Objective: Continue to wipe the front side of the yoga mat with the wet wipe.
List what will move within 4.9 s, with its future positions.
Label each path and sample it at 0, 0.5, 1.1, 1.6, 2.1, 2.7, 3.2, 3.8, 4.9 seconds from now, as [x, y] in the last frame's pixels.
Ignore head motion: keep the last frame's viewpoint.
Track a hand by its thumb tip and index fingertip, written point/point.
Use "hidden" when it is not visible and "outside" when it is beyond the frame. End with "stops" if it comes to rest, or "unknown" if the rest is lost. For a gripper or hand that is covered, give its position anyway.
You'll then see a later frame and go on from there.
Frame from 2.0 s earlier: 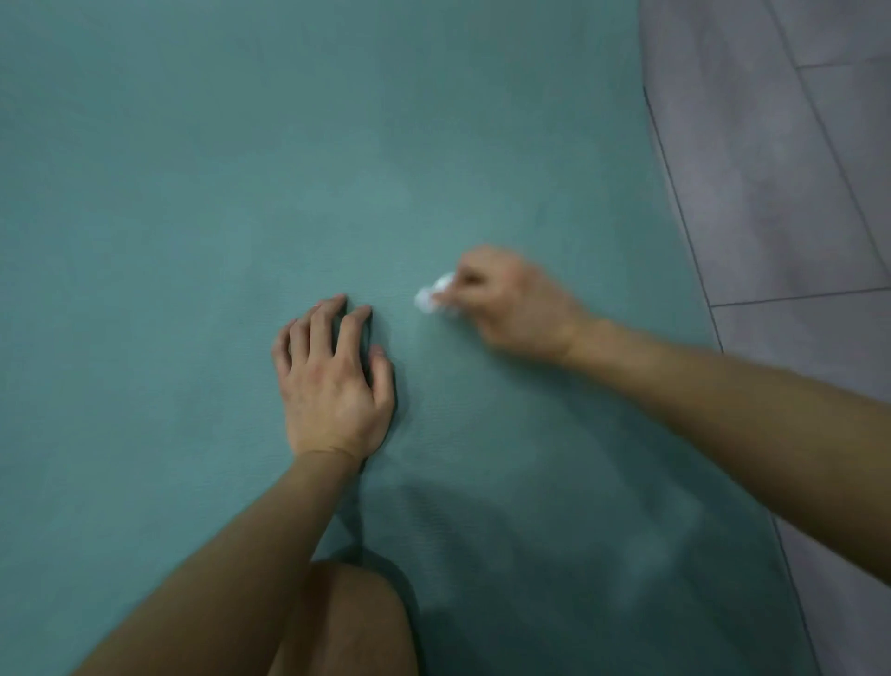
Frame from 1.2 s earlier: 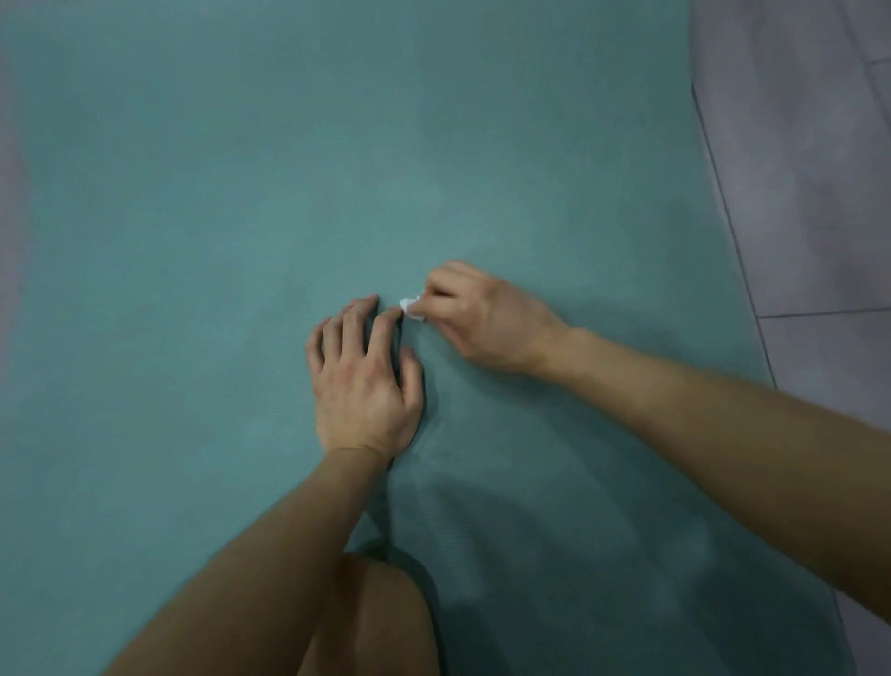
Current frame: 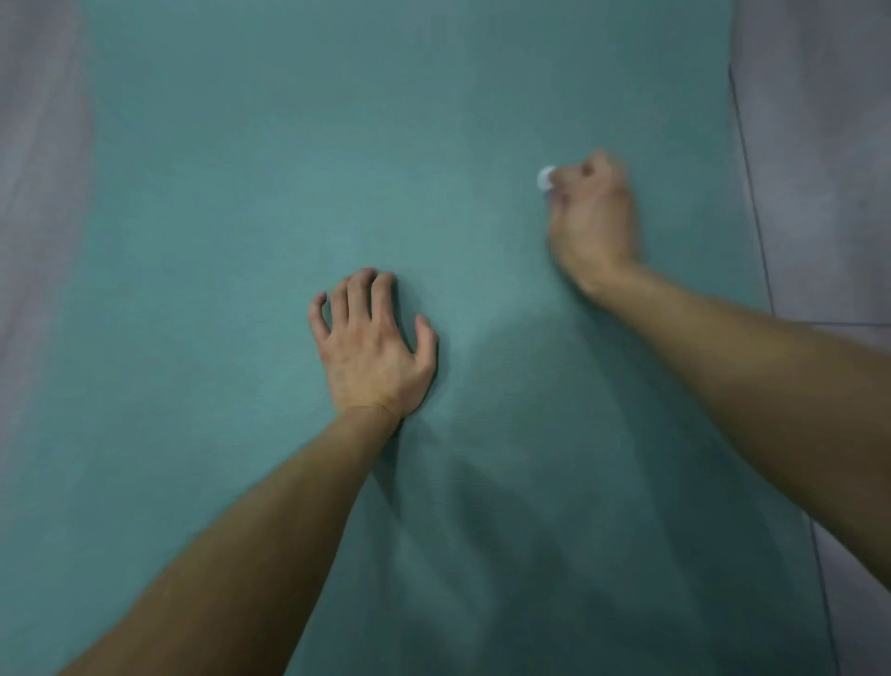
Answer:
white wet wipe: [546, 178] [413, 233] [354, 297] [387, 218] [371, 219] [396, 162] [429, 152] [260, 283] [339, 178]
left hand: [422, 316]/[389, 283] [404, 375]/[303, 280] [390, 414]/[307, 282] [390, 416]/[306, 283] [342, 373]/[248, 263] [326, 372]/[234, 268] [327, 369]/[237, 267] [333, 366]/[237, 270] [266, 366]/[165, 270]
right hand: [546, 178]/[561, 188] [416, 231]/[432, 237] [367, 287]/[364, 288] [401, 215]/[405, 214] [388, 215]/[384, 214] [407, 160]/[412, 163] [438, 159]/[441, 155] [284, 287]/[276, 283] [354, 179]/[356, 181]

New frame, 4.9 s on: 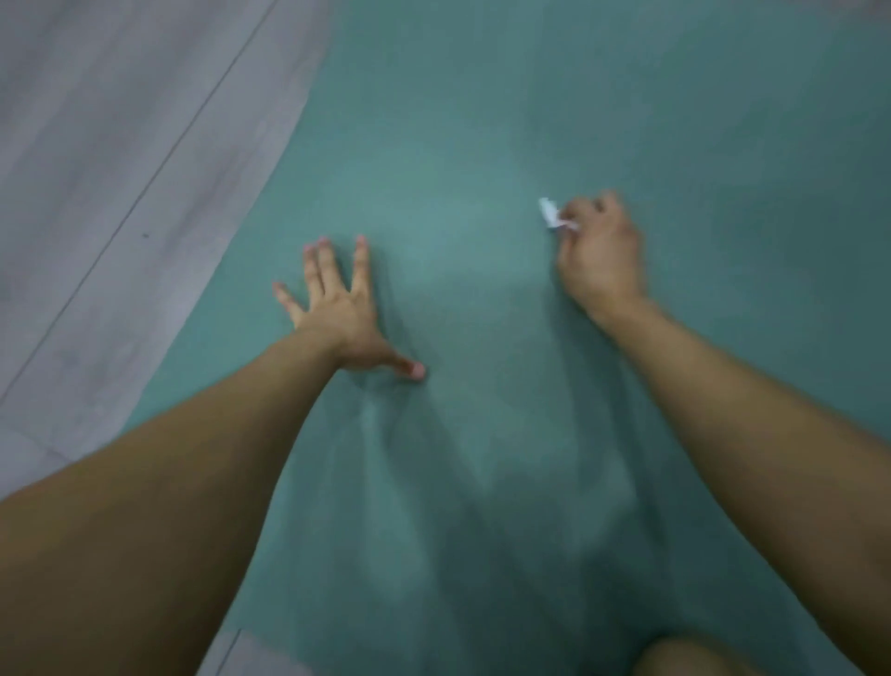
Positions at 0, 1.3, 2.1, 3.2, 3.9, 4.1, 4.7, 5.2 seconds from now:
white wet wipe: [553, 215] [392, 257] [427, 213] [374, 227] [449, 133] [294, 207] [294, 180] [319, 159]
left hand: [435, 382]/[359, 242] [432, 376]/[340, 255] [431, 375]/[338, 256] [425, 368]/[337, 256] [361, 342]/[261, 238] stops
right hand: [570, 225]/[566, 223] [419, 253]/[404, 246] [438, 220]/[432, 214] [387, 229]/[380, 224] [456, 135]/[461, 145] [294, 226]/[310, 229] [303, 185]/[311, 186] [334, 170]/[328, 164]

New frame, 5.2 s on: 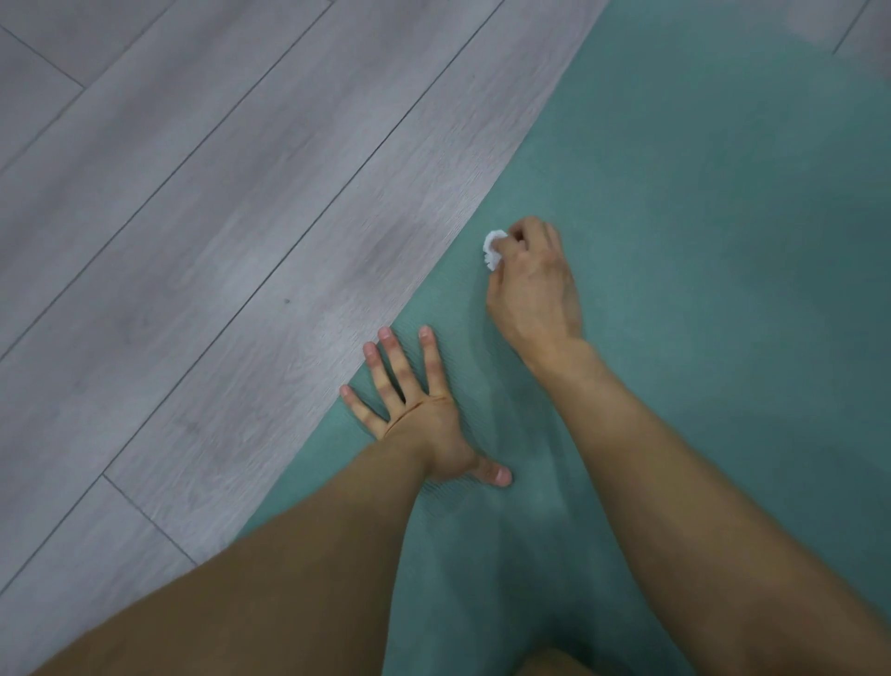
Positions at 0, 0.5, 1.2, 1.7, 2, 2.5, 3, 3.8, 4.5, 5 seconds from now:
white wet wipe: [493, 248] [554, 200] [522, 194] [558, 184] [480, 226] [570, 190] [646, 208] [639, 288] [751, 330] [802, 488]
left hand: [523, 486]/[419, 331] [522, 488]/[420, 332] [523, 487]/[421, 331] [525, 488]/[423, 330] [524, 489]/[420, 331] [526, 489]/[424, 331] [530, 490]/[425, 331] [530, 489]/[426, 332] [529, 491]/[423, 331] [525, 469]/[498, 350]
right hand: [508, 266]/[499, 254] [575, 225]/[560, 213] [543, 201]/[534, 201] [566, 195]/[561, 195] [484, 233]/[491, 228] [577, 191]/[593, 198] [642, 216]/[656, 222] [658, 300]/[651, 293] [760, 347]/[756, 344] [831, 517]/[813, 490]

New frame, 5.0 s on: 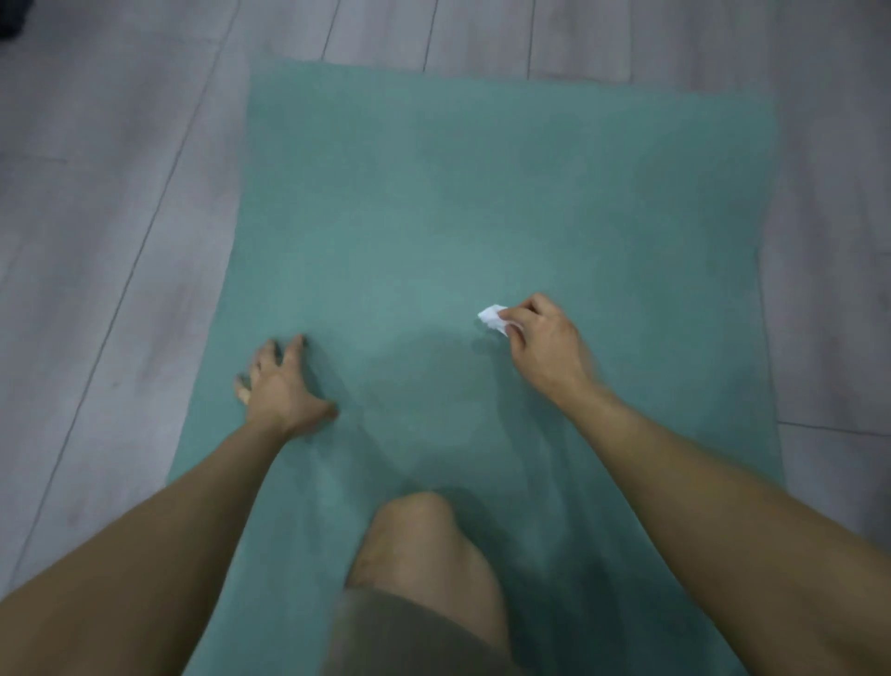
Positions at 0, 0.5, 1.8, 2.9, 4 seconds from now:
white wet wipe: [494, 319] [641, 351] [682, 265] [667, 308] [698, 218]
left hand: [348, 407]/[293, 339] [613, 321]/[597, 288] [627, 277]/[617, 248] [607, 309]/[589, 277] [610, 307]/[590, 276]
right hand: [513, 326]/[503, 317] [666, 367]/[650, 348] [703, 261]/[679, 264] [674, 304]/[675, 306] [688, 245]/[695, 218]

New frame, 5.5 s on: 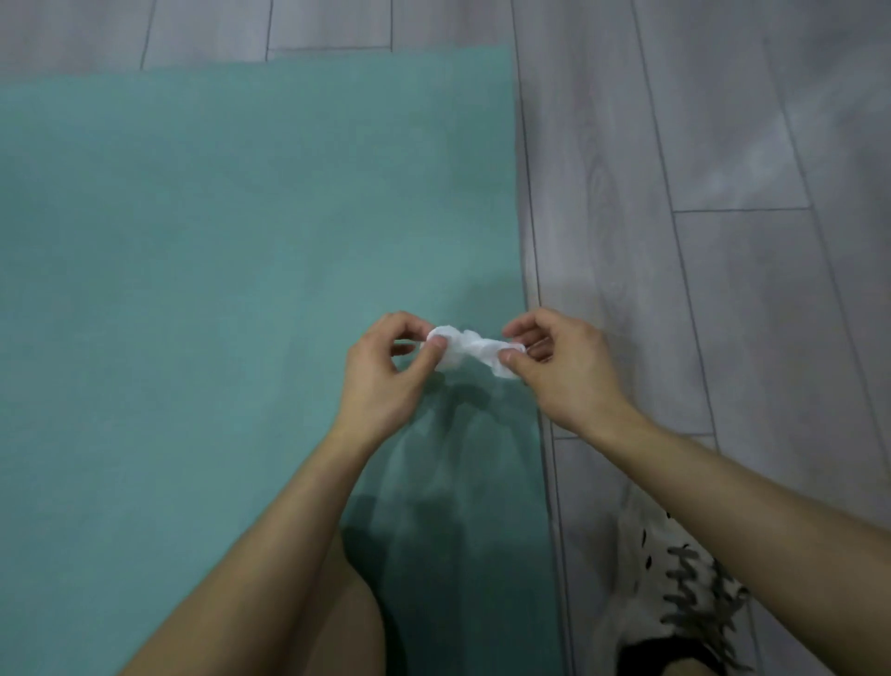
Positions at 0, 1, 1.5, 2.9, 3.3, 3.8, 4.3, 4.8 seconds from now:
white wet wipe: [475, 348] [464, 344] [469, 364] [458, 362] [452, 336] [451, 353] [474, 363] [502, 181]
left hand: [438, 336]/[433, 344] [446, 341]/[432, 347] [456, 348]/[454, 351] [418, 342]/[442, 337] [446, 349]/[433, 333] [441, 354]/[432, 326] [447, 391]/[476, 364] [447, 357]/[376, 254]
right hand: [502, 351]/[504, 335] [499, 331]/[506, 350] [480, 373]/[491, 337] [477, 370]/[478, 369] [464, 353]/[480, 363] [460, 358]/[476, 353] [466, 330]/[476, 338] [521, 171]/[512, 145]

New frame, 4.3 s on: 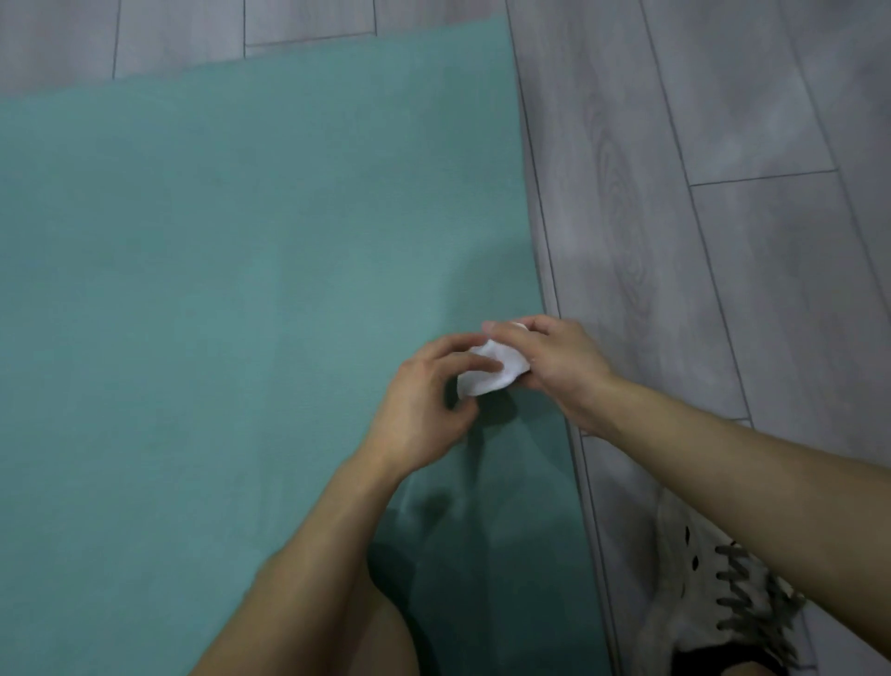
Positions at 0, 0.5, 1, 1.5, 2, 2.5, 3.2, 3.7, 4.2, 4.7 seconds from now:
white wet wipe: [494, 365] [508, 169] [473, 185] [477, 149] [455, 160] [437, 197] [437, 269] [428, 296] [443, 312] [430, 315]
left hand: [468, 398]/[496, 367] [464, 360]/[380, 258] [472, 356]/[377, 251] stops
right hand: [483, 332]/[493, 338] [528, 156]/[516, 129] [463, 243]/[460, 183] [478, 208]/[476, 158] [468, 211]/[459, 161] [462, 227]/[457, 202] [459, 268]/[428, 268] [448, 289]/[438, 284] [465, 300]/[444, 302] [443, 298]/[433, 302]

